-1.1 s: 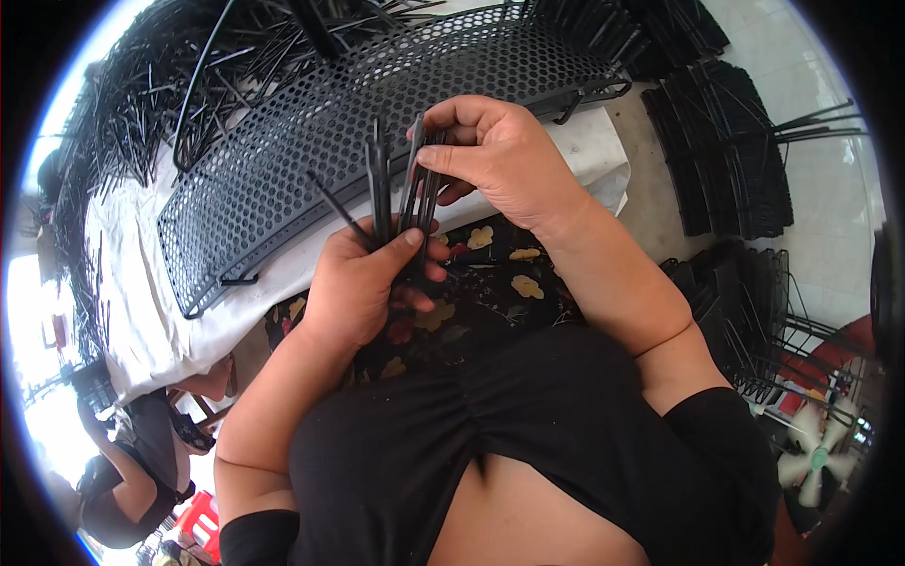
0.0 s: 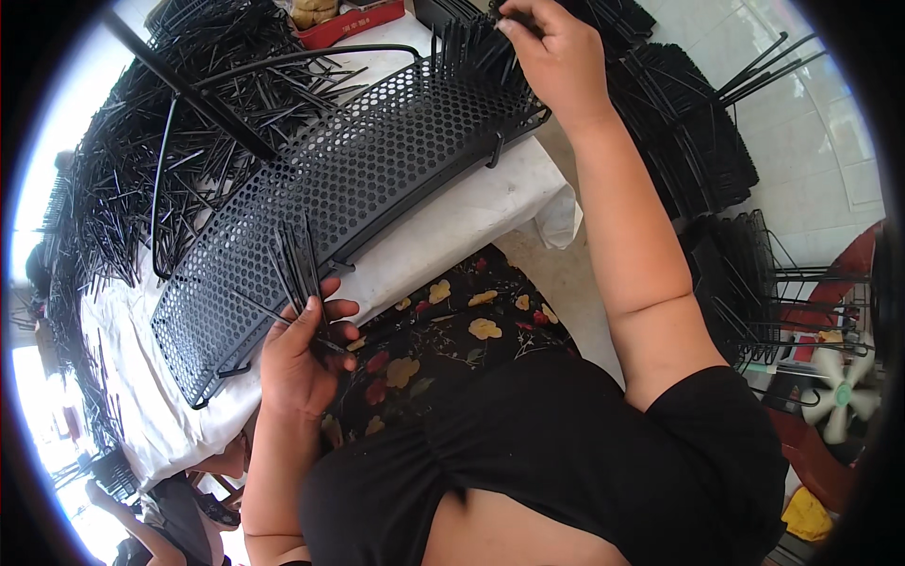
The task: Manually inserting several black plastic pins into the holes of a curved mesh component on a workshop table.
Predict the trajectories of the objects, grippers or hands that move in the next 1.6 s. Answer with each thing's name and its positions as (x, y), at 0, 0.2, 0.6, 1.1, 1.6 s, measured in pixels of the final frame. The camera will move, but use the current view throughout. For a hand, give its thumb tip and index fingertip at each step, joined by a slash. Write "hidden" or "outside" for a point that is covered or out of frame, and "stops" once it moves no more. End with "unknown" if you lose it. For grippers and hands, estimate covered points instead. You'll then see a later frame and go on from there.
bunch of black plastic pins: (301, 280) (307, 280) (312, 277) (329, 262) (319, 275)
single black plastic pin: hidden hidden hidden (372, 204) (478, 47)
left hand: (311, 298)/(333, 284) (312, 297)/(331, 285) (323, 297)/(337, 293) (344, 283)/(362, 275) (330, 290)/(347, 285)
right hand: (508, 19)/(514, 8) (489, 17)/(495, 2) (479, 18)/(483, 9) (387, 139)/(379, 100) outside

